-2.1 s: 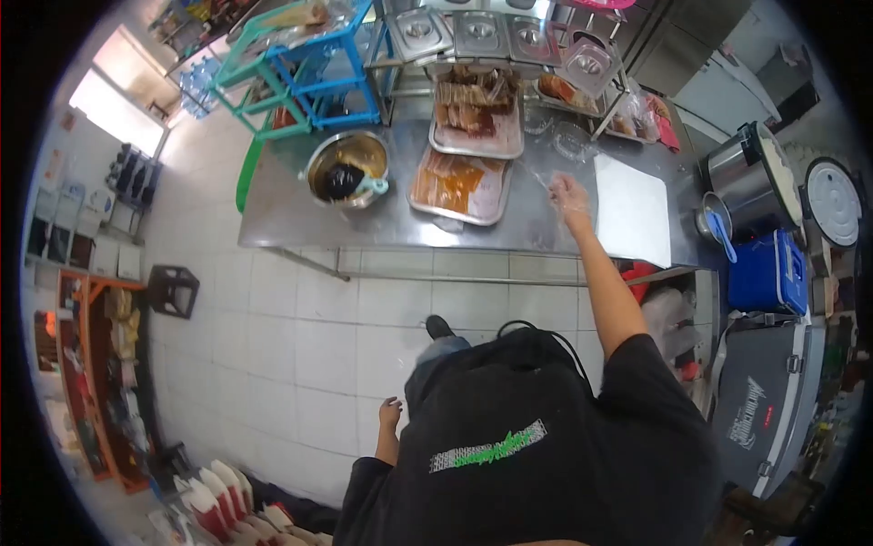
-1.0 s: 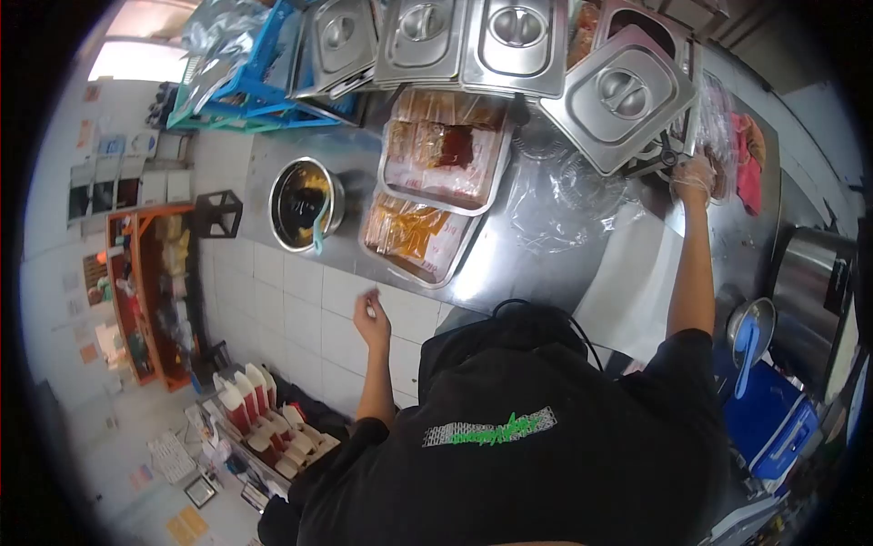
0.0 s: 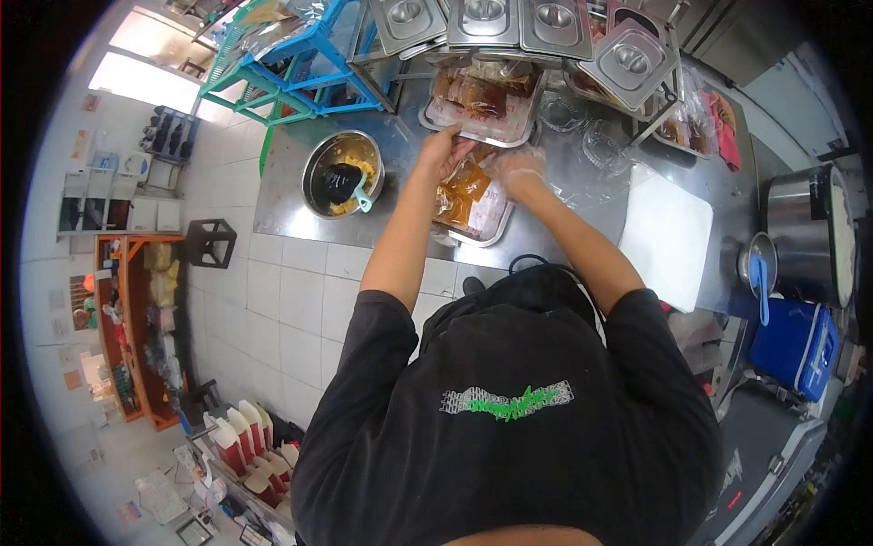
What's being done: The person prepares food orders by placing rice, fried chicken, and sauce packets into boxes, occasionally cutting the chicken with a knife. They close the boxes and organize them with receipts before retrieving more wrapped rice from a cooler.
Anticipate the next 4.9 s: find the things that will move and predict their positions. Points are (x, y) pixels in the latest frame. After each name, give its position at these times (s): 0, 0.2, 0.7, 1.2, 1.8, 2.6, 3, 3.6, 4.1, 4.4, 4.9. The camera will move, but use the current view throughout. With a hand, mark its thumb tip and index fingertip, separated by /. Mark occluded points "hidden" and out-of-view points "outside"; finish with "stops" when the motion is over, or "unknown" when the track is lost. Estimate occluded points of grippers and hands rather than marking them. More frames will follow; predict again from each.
metal tray of red sauce packets: (482, 100) (483, 103) (465, 95) stops
orange sauce packet: (488, 164) (527, 190) (587, 378) (496, 545) outside outside outside outside outside hidden hidden
left hand: (459, 124)/(464, 129) (459, 132)/(464, 135) (495, 261)/(501, 254) (524, 414)/(528, 409) (569, 527)/(570, 526) outside outside unknown
right hand: (488, 175)/(504, 166) (516, 202)/(520, 191) (586, 396)/(586, 388) outside outside outside outside outside outside stops

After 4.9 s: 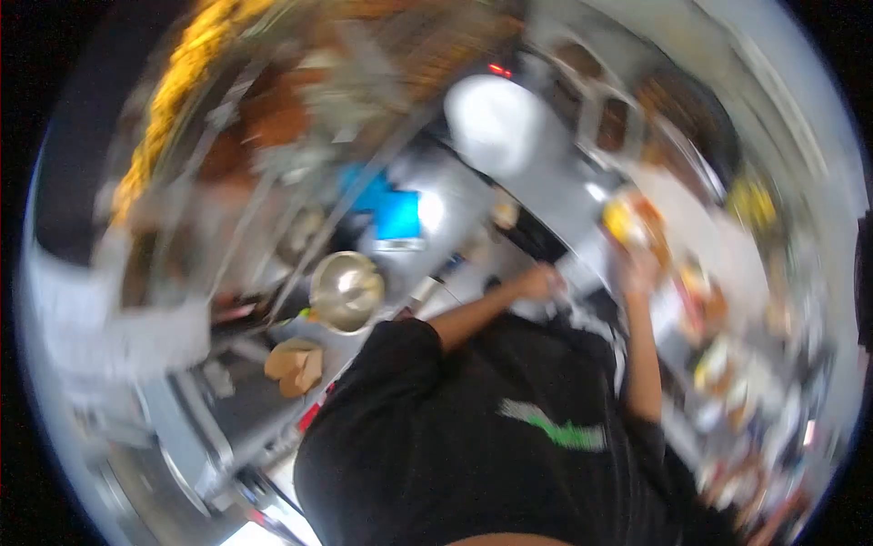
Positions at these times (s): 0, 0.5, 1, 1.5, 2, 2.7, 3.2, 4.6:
stack of blue and white takeout boxes: (461, 258) (461, 258) (461, 258) hidden hidden hidden hidden (455, 237)
left hand: (554, 291)/(561, 286) (442, 312)/(440, 303) (455, 392)/(454, 387) (416, 425)/(419, 423) (398, 412)/(400, 410) (403, 409)/(406, 407) (408, 407)/(410, 402) (458, 250)/(435, 250)
right hand: (620, 247)/(625, 254) (591, 275)/(593, 273) (264, 330)/(230, 273) (144, 328)/(111, 286) (152, 339)/(123, 299) (159, 343)/(131, 302) (160, 340)/(134, 293) (558, 355)/(557, 354)

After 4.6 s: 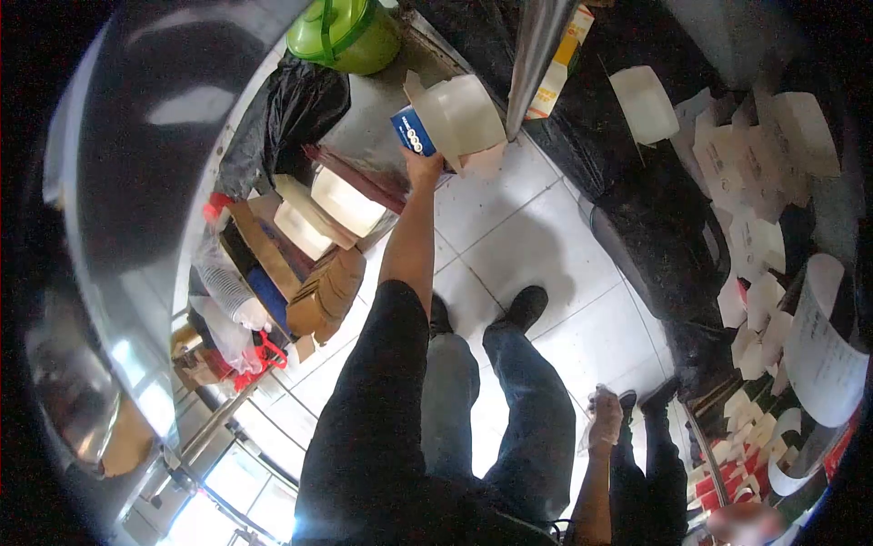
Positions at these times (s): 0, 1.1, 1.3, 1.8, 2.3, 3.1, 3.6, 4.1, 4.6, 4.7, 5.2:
blue and white takeout box: (447, 120) (313, 267) outside (543, 493) outside hidden hidden hidden hidden hidden hidden
stack of blue and white takeout boxes: (442, 126) (336, 234) (398, 347) (471, 346) (444, 200) (415, 156) (415, 156) hidden hidden hidden hidden
paper-wrapped rice portion: hidden hidden hidden hidden hidden hidden hidden hidden hidden (87, 429) (86, 448)
left hand: (443, 151)/(402, 147) (328, 253)/(261, 255) (418, 370)/(340, 344) (459, 404)/(423, 362) (374, 249)/(384, 246) outside outside/(209, 545) unknown
right hand: (602, 395)/(598, 389) (482, 372)/(491, 334) (417, 350)/(428, 314) (476, 349)/(486, 331) (516, 543)/(524, 520) unknown

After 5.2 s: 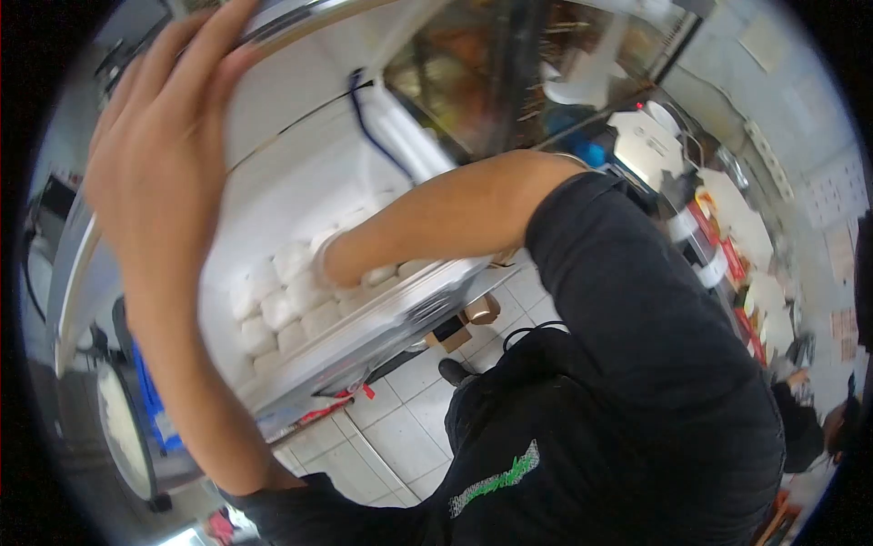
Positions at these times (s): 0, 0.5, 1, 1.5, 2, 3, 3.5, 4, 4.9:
gray cooler lid: (232, 96) (353, 151) (557, 86) (557, 86) (557, 86) hidden hidden hidden hidden
paper-wrapped rice portion: (314, 266) (622, 206) (621, 168) (627, 164) stops
fried chicken fillet: hidden hidden hidden hidden hidden (742, 169) (768, 181) (731, 257) (756, 352)
left hand: (229, 64)/(252, 3) (411, 284)/(324, 226) (684, 201)/(687, 192) (669, 180)/(669, 176) (665, 172)/(662, 164) (681, 187)/(681, 188) (690, 203)/(686, 195) (715, 221)/(714, 224) (747, 302)/(743, 287)
right hand: (341, 301)/(322, 287) (638, 199)/(624, 190) (623, 167)/(626, 165) (694, 41)/(696, 40) (635, 5)/(633, 3) (754, 176)/(749, 177) (775, 190)/(771, 189) (749, 259)/(744, 260) (768, 353)/(768, 357)

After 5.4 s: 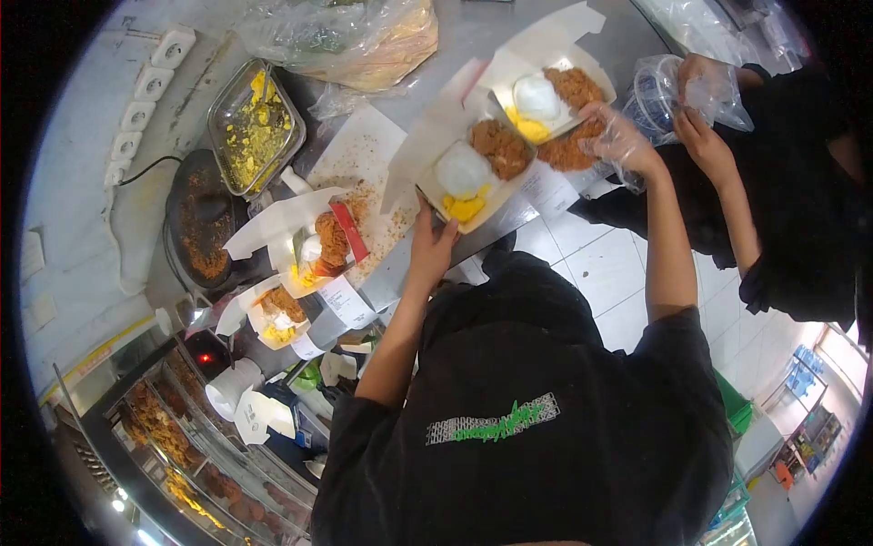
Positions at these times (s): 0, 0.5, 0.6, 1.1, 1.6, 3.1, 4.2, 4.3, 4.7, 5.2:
green meal box with chicken, rice and egg: (475, 167) (501, 75) (501, 75) (497, 77) (486, 59) stops
long white paper receipt: (548, 191) (548, 191) (551, 210) (545, 184) (565, 159) (526, 149) stops
fried chicken fillet: (570, 147) (571, 97) (575, 94) (528, 122) (531, 92) (391, 196) stops
white-handled kitchen knife: (296, 182) (296, 182) (296, 182) (296, 182) (296, 182) (308, 179) (401, 192) (404, 192) (416, 183) (415, 165)
left hand: (454, 221)/(422, 194) (523, 189)/(516, 158) (541, 215)/(547, 185) (493, 156)/(479, 133) (530, 143)/(512, 116) (376, 226)/(361, 204) (389, 129)/(383, 110) (393, 131)/(387, 114) (398, 124)/(384, 112) (387, 105)/(375, 95)
right hand: (585, 145)/(583, 118) (582, 88)/(592, 62) (585, 95)/(591, 62) (536, 104)/(525, 95) (525, 71)/(528, 66) (332, 184)/(316, 174) (440, 219)/(446, 211) (440, 219)/(445, 213) (447, 212)/(450, 202) (446, 191)/(446, 177)

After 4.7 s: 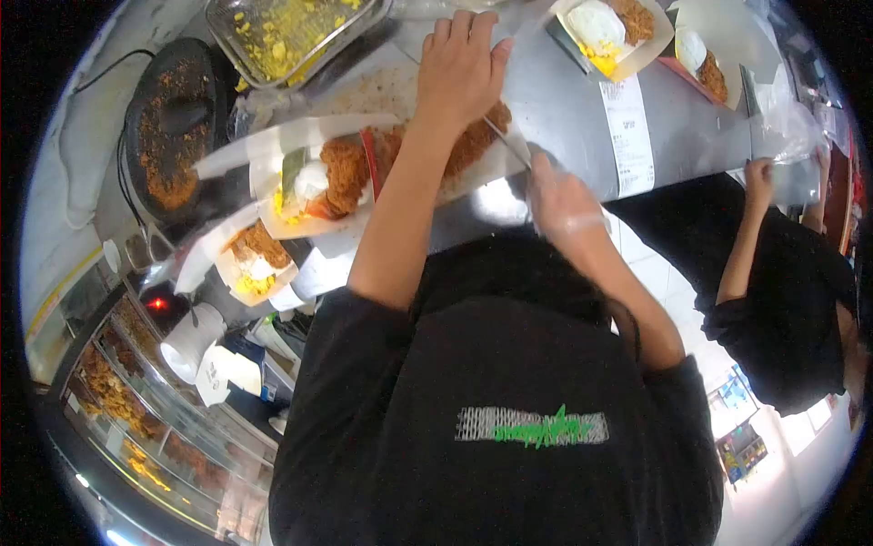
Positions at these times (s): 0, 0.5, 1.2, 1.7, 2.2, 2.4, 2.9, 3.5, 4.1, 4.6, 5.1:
white printed order receipt: (375, 219) (375, 219) (375, 219) (375, 219) (375, 219) (375, 219) (375, 219) (375, 219) (376, 217) (385, 354) (343, 324)
fried chicken fillet: (475, 136) (475, 136) (475, 136) (475, 136) (398, 124) (429, 123) (301, 267) (246, 355) stops
white-handled kitchen knife: (499, 135) (500, 111) (455, 158) (543, 78) hidden hidden hidden hidden hidden (595, 132) (595, 132)
left hand: (500, 57)/(483, 34) (495, 29)/(479, 11) (435, 58)/(426, 40) (359, 274)/(359, 264) (476, 373)/(476, 368) (494, 381)/(494, 376) (452, 410)/(452, 405) (394, 361)/(390, 355) (378, 216)/(377, 220) (392, 341)/(394, 329) (304, 308)/(279, 291)
right hand: (530, 182)/(532, 170) (531, 155)/(531, 137) (470, 181)/(476, 170) (560, 131)/(577, 114) (397, 151)/(387, 123) (416, 165)/(405, 141) (254, 417)/(245, 412) (402, 351)/(405, 348) (457, 238)/(458, 234) (389, 340)/(381, 332) (387, 319)/(393, 319)

